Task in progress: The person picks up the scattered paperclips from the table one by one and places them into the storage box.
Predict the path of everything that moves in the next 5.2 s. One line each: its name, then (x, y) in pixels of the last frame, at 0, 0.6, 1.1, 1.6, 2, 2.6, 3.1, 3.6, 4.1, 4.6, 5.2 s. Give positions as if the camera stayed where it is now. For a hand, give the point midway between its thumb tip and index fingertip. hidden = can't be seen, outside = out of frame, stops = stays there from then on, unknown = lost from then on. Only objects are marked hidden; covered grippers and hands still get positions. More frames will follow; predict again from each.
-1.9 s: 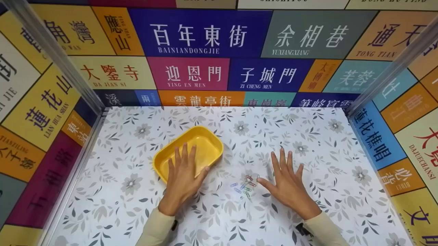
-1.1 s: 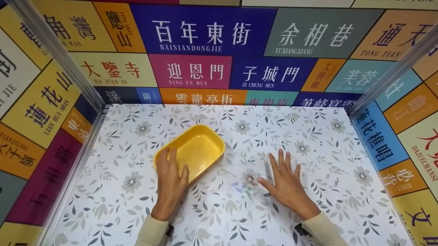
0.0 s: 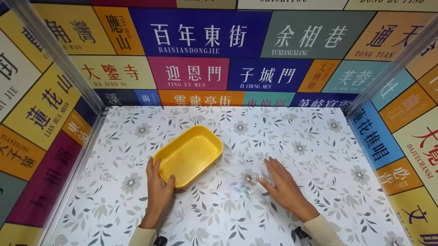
right hand: (267, 166) (266, 170) (265, 174) (264, 177) (263, 178) (261, 176) (262, 175) (262, 178) (263, 178) (264, 177) (264, 173)

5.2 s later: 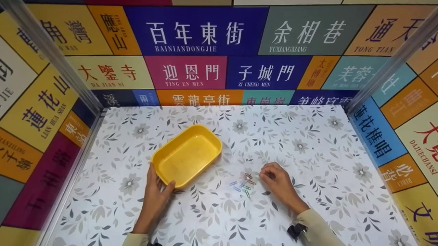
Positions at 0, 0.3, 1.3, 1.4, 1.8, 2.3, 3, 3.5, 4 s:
green paperclip: (259, 175) (256, 172) (243, 163) (241, 161) (233, 159) (228, 159) (216, 158) (208, 156) (202, 159)
right hand: (264, 172) (262, 169) (250, 159) (248, 158) (240, 156) (235, 154) (223, 154) (216, 153) (209, 156)

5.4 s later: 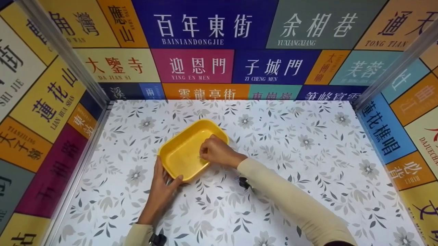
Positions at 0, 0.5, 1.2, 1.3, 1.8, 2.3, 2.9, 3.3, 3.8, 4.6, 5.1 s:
right hand: (206, 153) (207, 154) (211, 145) (213, 145) (224, 146) (233, 156) (247, 165) (253, 166) (260, 167) stops

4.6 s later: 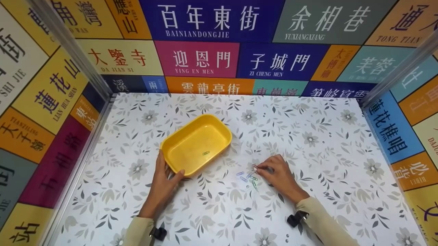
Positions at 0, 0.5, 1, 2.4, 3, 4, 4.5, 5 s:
red paperclip: (255, 167) (255, 166) (254, 167) (248, 159) (241, 154) (225, 147) (220, 147) (216, 145)
right hand: (261, 166) (261, 166) (261, 166) (255, 157) (248, 152) (232, 144) (227, 145) (224, 144)

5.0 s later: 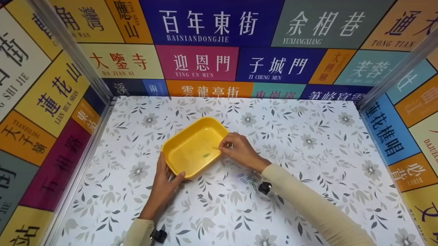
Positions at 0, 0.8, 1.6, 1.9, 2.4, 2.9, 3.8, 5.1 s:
red paperclip: (216, 148) (208, 150) (202, 150) (202, 150) (203, 153) (208, 153) stops
right hand: (224, 146) (216, 147) (210, 146) (210, 146) (208, 147) (214, 142) (228, 144) (242, 157)

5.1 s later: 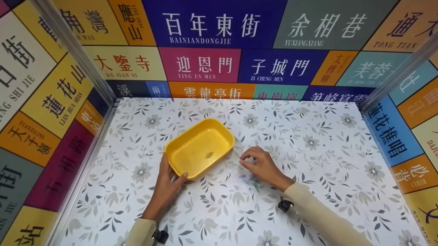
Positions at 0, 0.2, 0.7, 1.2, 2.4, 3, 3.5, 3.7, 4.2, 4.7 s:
white paperclip: hidden hidden hidden hidden (233, 170) (234, 170) (234, 166) (232, 164) (226, 160) (224, 155)
right hand: (244, 158) (244, 160) (241, 163) (239, 166) (238, 167) (240, 165) (241, 162) (239, 161) (234, 158) (231, 151)

